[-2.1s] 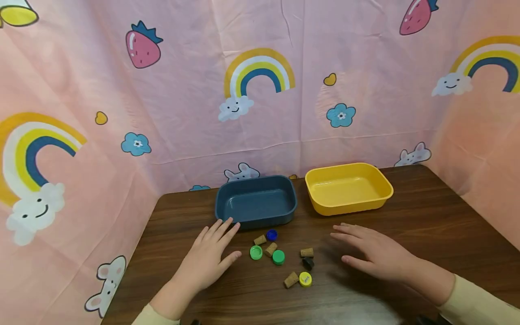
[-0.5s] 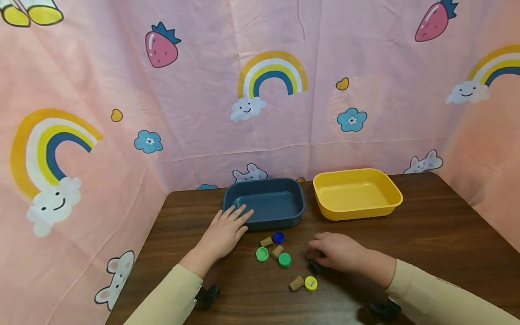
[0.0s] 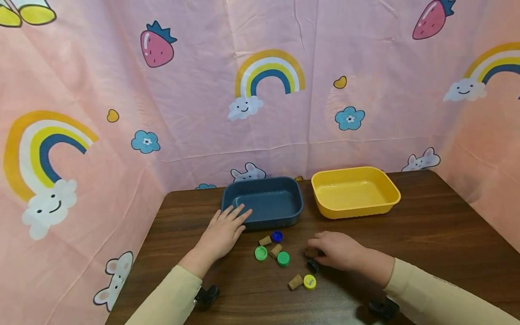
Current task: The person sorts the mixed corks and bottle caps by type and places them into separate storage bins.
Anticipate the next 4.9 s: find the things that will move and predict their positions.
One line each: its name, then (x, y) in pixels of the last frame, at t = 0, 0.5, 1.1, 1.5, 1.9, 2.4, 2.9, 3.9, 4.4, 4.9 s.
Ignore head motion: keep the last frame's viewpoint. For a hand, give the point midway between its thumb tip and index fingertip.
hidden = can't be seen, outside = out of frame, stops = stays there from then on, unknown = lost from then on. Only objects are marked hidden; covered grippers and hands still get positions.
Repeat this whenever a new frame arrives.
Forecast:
brown cork: (311, 253) (311, 253) (310, 246) (307, 240) (293, 227) (279, 207) (267, 195) (259, 197) stops
right hand: (304, 256) (303, 252) (301, 247) (296, 241) (283, 228) (269, 207) (258, 196) (252, 201) stops

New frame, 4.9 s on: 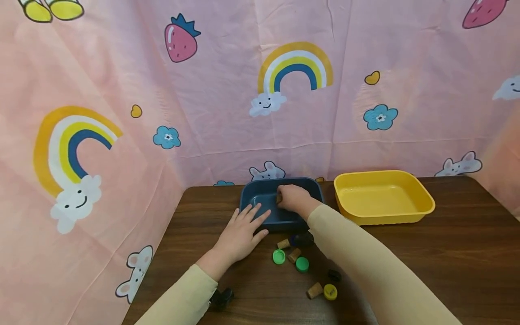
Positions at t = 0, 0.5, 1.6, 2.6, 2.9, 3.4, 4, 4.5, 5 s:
black bottle cap: (334, 275) (334, 275) (334, 275) (334, 275) (335, 275) (335, 268) (346, 240) (362, 202) (363, 198)
right hand: (269, 200) (272, 199) (324, 262) (326, 275) (327, 277) (326, 269) (336, 241) (351, 206) (354, 198)

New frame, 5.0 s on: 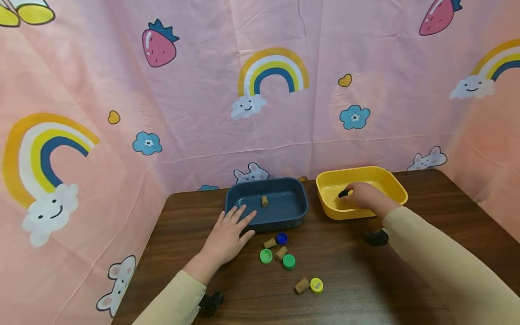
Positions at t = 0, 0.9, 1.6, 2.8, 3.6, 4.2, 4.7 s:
right hand: (335, 195) (333, 197) (331, 196) (328, 185) (311, 245) (306, 282) (306, 288)

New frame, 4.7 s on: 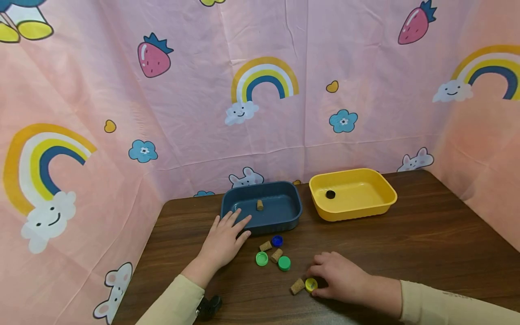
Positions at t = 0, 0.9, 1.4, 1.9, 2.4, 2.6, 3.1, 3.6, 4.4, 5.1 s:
yellow bottle cap: (311, 284) (314, 275) (316, 254) (326, 218) (335, 201) (337, 193) (342, 188) stops
right hand: (300, 288) (304, 278) (307, 255) (318, 220) (326, 202) (328, 194) (333, 189) (335, 193) (333, 189) (323, 190)

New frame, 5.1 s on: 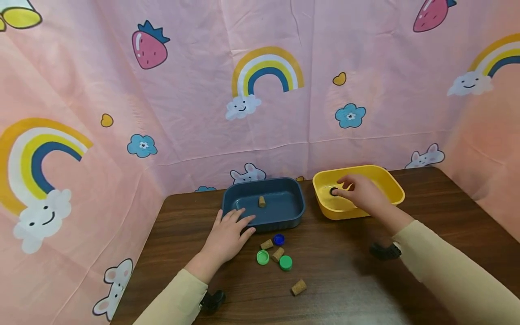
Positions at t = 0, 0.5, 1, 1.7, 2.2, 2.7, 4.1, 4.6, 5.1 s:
brown cork: (298, 287) (298, 287) (298, 287) (299, 286) (299, 286) (301, 279) (325, 219) (311, 202) (282, 192)
right hand: (327, 189) (311, 217) (300, 249) (289, 286) (291, 291) (291, 284) (315, 224) (301, 205) (273, 195)

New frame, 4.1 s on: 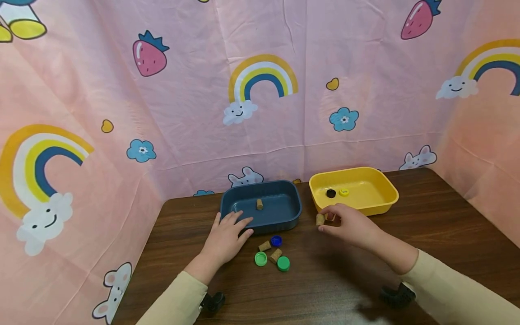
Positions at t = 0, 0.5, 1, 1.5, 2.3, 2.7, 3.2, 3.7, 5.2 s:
brown cork: (320, 219) (307, 202) (279, 193) (270, 196) (267, 200) stops
right hand: (311, 223) (297, 205) (270, 196) (261, 198) (259, 201) (257, 201) (255, 196) (261, 202) (274, 266)

